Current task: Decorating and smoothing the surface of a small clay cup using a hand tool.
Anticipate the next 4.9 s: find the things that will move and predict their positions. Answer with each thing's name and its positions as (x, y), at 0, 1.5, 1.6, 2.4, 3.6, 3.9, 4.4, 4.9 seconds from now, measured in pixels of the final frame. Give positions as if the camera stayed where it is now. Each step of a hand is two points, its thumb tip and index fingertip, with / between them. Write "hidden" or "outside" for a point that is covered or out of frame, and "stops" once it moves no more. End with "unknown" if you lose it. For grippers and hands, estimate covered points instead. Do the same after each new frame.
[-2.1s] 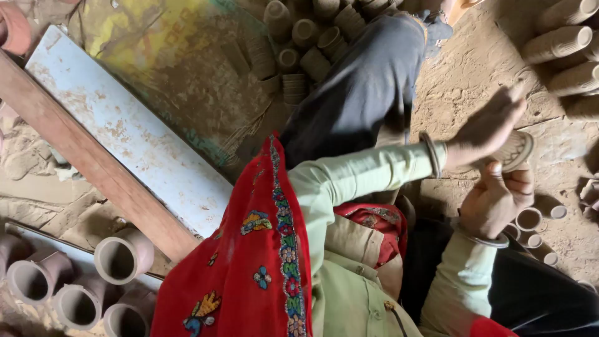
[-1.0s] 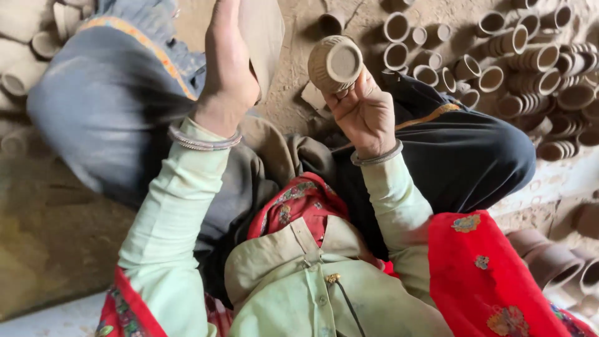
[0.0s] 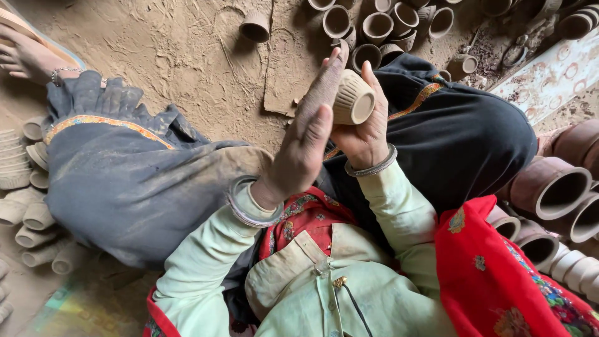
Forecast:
small patterned clay cup: (351, 97) (325, 78) (321, 77) (312, 81) (335, 60) (306, 99) (324, 94) (329, 75)
worn sandpaper sheet: (325, 84) (290, 65) (295, 65) (284, 57) (271, 96) (273, 64) (253, 102) (257, 107)
left hand: (320, 108)/(335, 70) (266, 62)/(286, 36) (264, 58)/(295, 35) (260, 59)/(284, 35) (329, 91)/(329, 46) (247, 40)/(275, 19) (316, 89)/(326, 48) (324, 108)/(328, 70)
right hand: (370, 63)/(337, 68) (358, 68)/(323, 62) (336, 93)/(324, 64) (315, 115)/(316, 82) (309, 113)/(316, 105) (316, 129)/(315, 100) (309, 122)/(311, 88) (311, 111)/(316, 99)

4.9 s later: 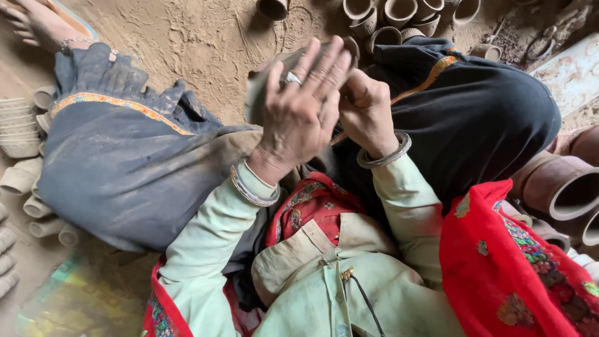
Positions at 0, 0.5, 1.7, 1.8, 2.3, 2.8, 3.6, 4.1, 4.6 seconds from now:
small patterned clay cup: (346, 56) (320, 67) (354, 55) (347, 60) (314, 87) (324, 80) (329, 72) (333, 69) (326, 60)
worn sandpaper sheet: (267, 86) (303, 86) (291, 79) (293, 75) (302, 37) (289, 55) (300, 44) (278, 74) (299, 46)
left hand: (338, 91)/(346, 50) (289, 41)/(319, 25) (347, 87)/(347, 42) (341, 86)/(342, 42) (307, 41)/(309, 10) (268, 38)/(296, 18) (290, 75)/(295, 41) (318, 74)/(317, 33) (284, 41)/(307, 14)
right hand: (323, 94)/(330, 82) (321, 114)/(325, 72) (328, 88)/(329, 72) (326, 92)/(333, 70) (312, 111)/(313, 95) (335, 106)/(332, 81) (333, 108)/(331, 65) (349, 87)/(335, 77) (332, 84)/(332, 59)

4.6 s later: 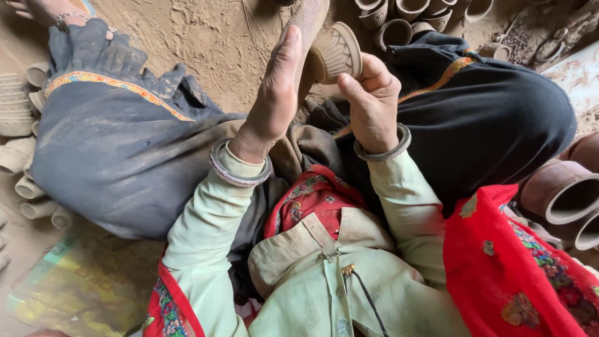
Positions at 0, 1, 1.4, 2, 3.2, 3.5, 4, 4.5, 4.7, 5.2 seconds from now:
small patterned clay cup: (335, 53) (332, 72) (328, 70) hidden (367, 97) (358, 100) (342, 92) (327, 94) (309, 105) (323, 117)
worn sandpaper sheet: (309, 37) (318, 19) (316, 18) (276, 63) (262, 35) (267, 49) (260, 72) (316, 115) (301, 117) (255, 93)
left hand: (294, 32)/(319, 5) (303, 16)/outside (300, 27)/outside (344, 52)/(351, 7) (252, 39)/(269, 12) (257, 47)/(260, 14) (317, 109)/(343, 68) (340, 133)/(332, 93) (321, 129)/(322, 103) (308, 135)/(330, 110)
right hand: (340, 79)/(342, 53) (330, 101)/(335, 71) (319, 106)/(325, 68) (330, 90)/(333, 90) (395, 51)/(344, 78) (360, 59)/(330, 91) (352, 60)/(325, 67) (357, 75)/(325, 66) (325, 73)/(300, 92) (326, 79)/(312, 95)

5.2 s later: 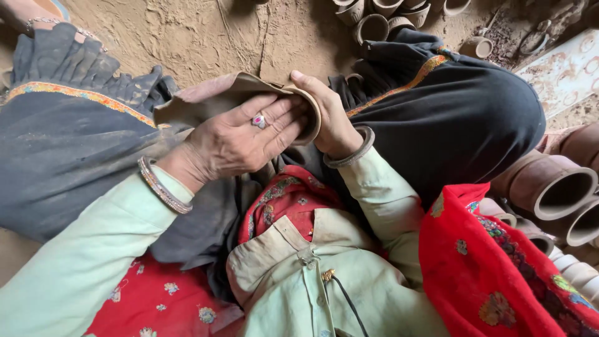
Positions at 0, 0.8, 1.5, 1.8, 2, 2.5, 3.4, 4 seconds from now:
small patterned clay cup: (301, 115) (292, 106) (311, 103) (288, 93) (290, 96) (300, 99) (326, 84) (296, 60)
worn sandpaper sheet: (220, 98) (273, 124) (289, 126) (272, 118) (284, 133) (284, 127) (244, 78) (222, 50)
left hand: (283, 140)/(304, 112) (301, 135)/(308, 103) (309, 147)/(315, 122) (275, 131)/(278, 102) (297, 137)/(296, 103) (299, 142)/(303, 115) (236, 76)/(251, 57) (239, 62)/(227, 28)
right hand: (302, 75)/(287, 93) (293, 87)/(278, 83) (324, 79)/(295, 79) (300, 65)/(294, 90) (296, 84)/(282, 86) (308, 73)/(302, 80) (337, 52)/(294, 82) (293, 68)/(308, 28)

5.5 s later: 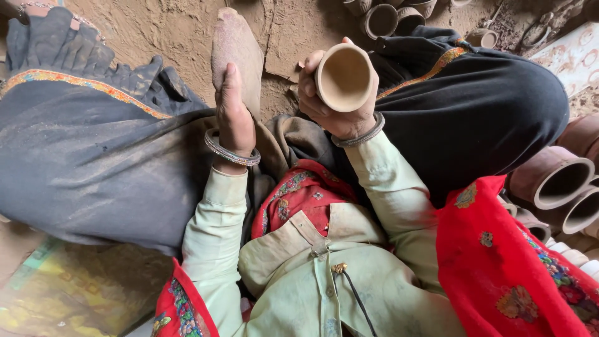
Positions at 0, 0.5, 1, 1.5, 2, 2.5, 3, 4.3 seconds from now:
small patterned clay cup: (345, 78) (324, 82) (310, 106) (297, 126) (286, 144) (287, 148) (328, 105) hidden
worn sandpaper sheet: (238, 58) (228, 75) (300, 133) (302, 91) (277, 88) (301, 94) (290, 177) hidden
left hand: (232, 79)/(231, 59) (298, 109)/(288, 39) (341, 162)/(367, 136) (321, 121)/(304, 76) (271, 68)/(272, 41) (291, 73)/(305, 52) (277, 181)/(289, 135) (144, 141)/(124, 132)
right hand: (351, 41)/(314, 73) (349, 38)/(299, 74) (299, 107)/(289, 107) (305, 102)/(299, 106) (281, 130)/(288, 121) (290, 134)/(283, 120) (336, 95)/(301, 94) (299, 61)/(291, 60)

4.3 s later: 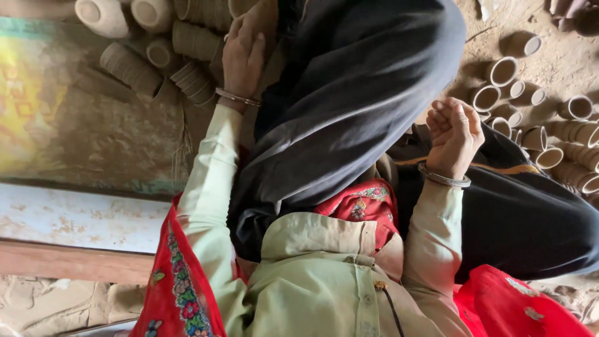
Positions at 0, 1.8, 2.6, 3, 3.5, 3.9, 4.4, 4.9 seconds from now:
worn sandpaper sheet: hidden hidden (510, 13) (493, 13) (491, 14) outside (467, 11) (486, 50)
small patterned clay cup: hidden hidden hidden hidden (465, 82) (473, 84) (477, 99) (470, 93)
left hand: (259, 36)/(253, 10) outside outside outside outside outside outside (489, 27)/(489, 31)
right hand: (460, 106)/(451, 100) (400, 118)/(404, 115) (419, 111)/(439, 112) (434, 117)/(442, 111) (446, 97)/(459, 90) (446, 106)/(468, 97) (456, 122)/(481, 109) (442, 115)/(479, 98)

